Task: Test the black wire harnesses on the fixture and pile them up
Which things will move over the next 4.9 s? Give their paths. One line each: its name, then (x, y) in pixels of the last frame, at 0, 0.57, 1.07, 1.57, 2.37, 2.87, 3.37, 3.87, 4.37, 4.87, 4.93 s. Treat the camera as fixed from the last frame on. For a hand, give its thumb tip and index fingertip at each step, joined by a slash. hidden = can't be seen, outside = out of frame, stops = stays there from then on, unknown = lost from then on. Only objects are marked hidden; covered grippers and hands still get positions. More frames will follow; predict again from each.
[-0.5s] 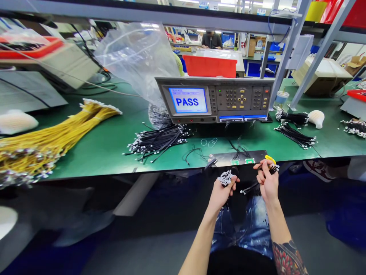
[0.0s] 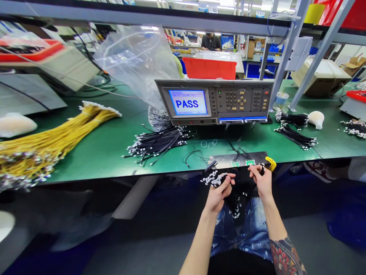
large bundle of black wire harnesses with white connectors: (216, 180) (208, 183) (213, 185) (218, 180) (224, 174) (224, 175) (222, 177) (231, 185) (228, 183) (218, 180) (219, 180)
small bundle of black wire harnesses with white connectors: (261, 170) (260, 170) (261, 168) (260, 171) (260, 169) (259, 170) (257, 168) (256, 178) (274, 174) (264, 171) (263, 170)
left hand: (231, 175)/(234, 175) (220, 177)/(223, 173) (223, 183)/(226, 184) unknown
right hand: (250, 164)/(250, 171) (250, 164)/(249, 171) (250, 163)/(249, 170) (250, 163)/(249, 169) (250, 164)/(248, 169) (250, 164)/(248, 169) (250, 165)/(249, 174) (242, 179)/(243, 179) (265, 165)/(261, 168) (252, 164)/(251, 170) (251, 164)/(250, 170)

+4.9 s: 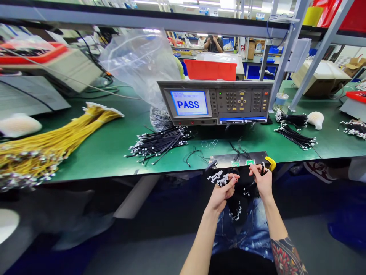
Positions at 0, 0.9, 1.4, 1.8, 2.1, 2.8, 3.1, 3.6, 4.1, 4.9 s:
large bundle of black wire harnesses with white connectors: (220, 180) (225, 174) (225, 172) (227, 178) (235, 181) (215, 179) (220, 178) (225, 176) (225, 172) (225, 176)
small bundle of black wire harnesses with white connectors: (263, 170) (261, 169) (260, 169) (268, 170) (257, 179) (268, 171) (263, 170) (263, 169) (262, 170) (257, 168)
left hand: (237, 177)/(238, 179) (238, 166)/(239, 171) (238, 165)/(238, 171) (241, 176)/(240, 172) (249, 183)/(245, 186) (232, 175)/(233, 174) (237, 173)/(238, 176) (239, 168)/(240, 172) (237, 166)/(238, 171) (241, 170)/(240, 176)
right hand: (251, 164)/(250, 170) (251, 163)/(249, 169) (250, 163)/(248, 170) (260, 167)/(258, 176) (241, 180)/(239, 178) (254, 165)/(254, 170) (250, 165)/(250, 171) (251, 163)/(250, 169) (250, 163)/(250, 168) (252, 165)/(249, 176)

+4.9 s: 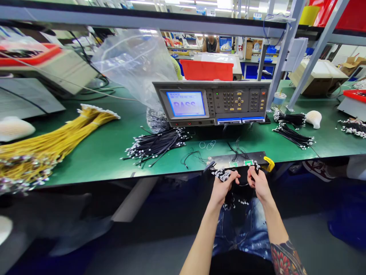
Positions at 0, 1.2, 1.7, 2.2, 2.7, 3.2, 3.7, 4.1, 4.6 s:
large bundle of black wire harnesses with white connectors: (224, 176) (221, 183) (220, 180) (226, 179) (222, 174) (222, 174) (222, 174) (220, 175) (231, 184)
small bundle of black wire harnesses with white connectors: (256, 168) (281, 174) (261, 171) (260, 170) (261, 170) (260, 169) (260, 171) (256, 168) (252, 181)
left hand: (239, 171)/(239, 176) (238, 180)/(238, 180) (236, 177)/(238, 177) (242, 176)/(242, 179) (237, 167)/(237, 170) (237, 167)/(237, 170) (237, 165)/(237, 169) (238, 171)/(238, 174) (252, 196)/(243, 187)
right hand: (250, 166)/(248, 176) (273, 164)/(269, 169) (249, 165)/(249, 168) (249, 164)/(249, 170) (248, 163)/(249, 168) (248, 163)/(249, 168) (249, 164)/(248, 168) (250, 166)/(248, 176) (236, 182)/(240, 184)

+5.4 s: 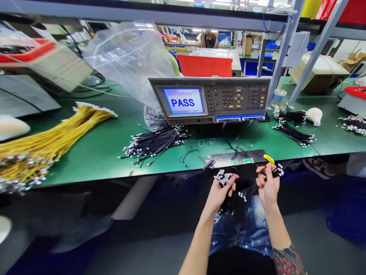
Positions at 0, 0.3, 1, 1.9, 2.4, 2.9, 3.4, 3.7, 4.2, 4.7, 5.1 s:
large bundle of black wire harnesses with white connectors: (223, 180) (211, 179) (218, 175) (221, 172) (222, 171) (221, 176) (225, 182) (227, 185) (209, 183) (221, 179) (221, 172)
small bundle of black wire harnesses with white connectors: (276, 173) (270, 172) (262, 168) (261, 169) (262, 169) (260, 168) (252, 179) (275, 170) (264, 168) (262, 166) (261, 166)
left hand: (238, 176)/(238, 178) (228, 172)/(229, 176) (235, 168)/(236, 170) (236, 164)/(236, 169) (237, 162)/(237, 168) (238, 171)/(239, 176) unknown
right hand: (267, 164)/(266, 169) (258, 163)/(256, 168) (248, 161)/(249, 167) (248, 162)/(249, 166) (249, 162)/(248, 166) (253, 165)/(253, 175) (236, 178)/(237, 178) (261, 164)/(260, 167) (250, 164)/(249, 169) (248, 162)/(248, 167) (248, 162)/(247, 166)

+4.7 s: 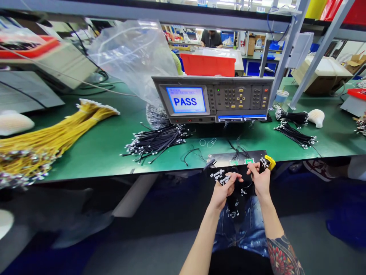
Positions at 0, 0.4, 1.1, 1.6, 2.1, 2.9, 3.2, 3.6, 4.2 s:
large bundle of black wire harnesses with white connectors: (221, 179) (222, 171) (222, 170) (223, 181) (230, 183) (214, 180) (212, 179) (220, 176) (221, 171)
small bundle of black wire harnesses with white connectors: (263, 166) (262, 166) (261, 167) (272, 171) (258, 182) (271, 171) (262, 170) (263, 166) (262, 166)
left hand: (238, 173)/(240, 176) (239, 164)/(238, 169) (238, 162)/(238, 167) (241, 184)/(245, 178) (248, 186)/(246, 195) (230, 174)/(233, 177) (230, 176)/(232, 175) (237, 171)/(239, 173) (238, 164)/(238, 169)
right hand: (249, 162)/(248, 167) (249, 162)/(248, 166) (249, 161)/(247, 167) (260, 168)/(259, 173) (240, 181)/(239, 182) (259, 163)/(257, 166) (250, 164)/(248, 168) stops

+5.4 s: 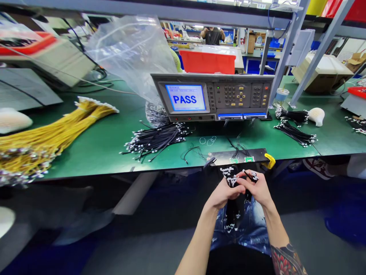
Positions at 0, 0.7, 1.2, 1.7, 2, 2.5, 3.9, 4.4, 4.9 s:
large bundle of black wire harnesses with white connectors: (230, 179) (227, 178) (214, 175) (237, 180) (236, 184) (207, 178) hidden (220, 166) (212, 176)
small bundle of black wire harnesses with white connectors: (252, 178) (274, 170) (260, 168) (263, 164) (263, 164) (264, 167) outside hidden (303, 211)
left hand: (248, 188)/(242, 189) (242, 176)/(242, 182) (232, 174)/(234, 176) (251, 180)/(249, 180) (249, 186)/(245, 189) (228, 169)/(229, 169) unknown
right hand: (237, 178)/(237, 177) (264, 162)/(261, 165) (249, 161)/(248, 169) (249, 159)/(248, 165) (249, 159)/(248, 165) (253, 160)/(250, 165) outside unknown

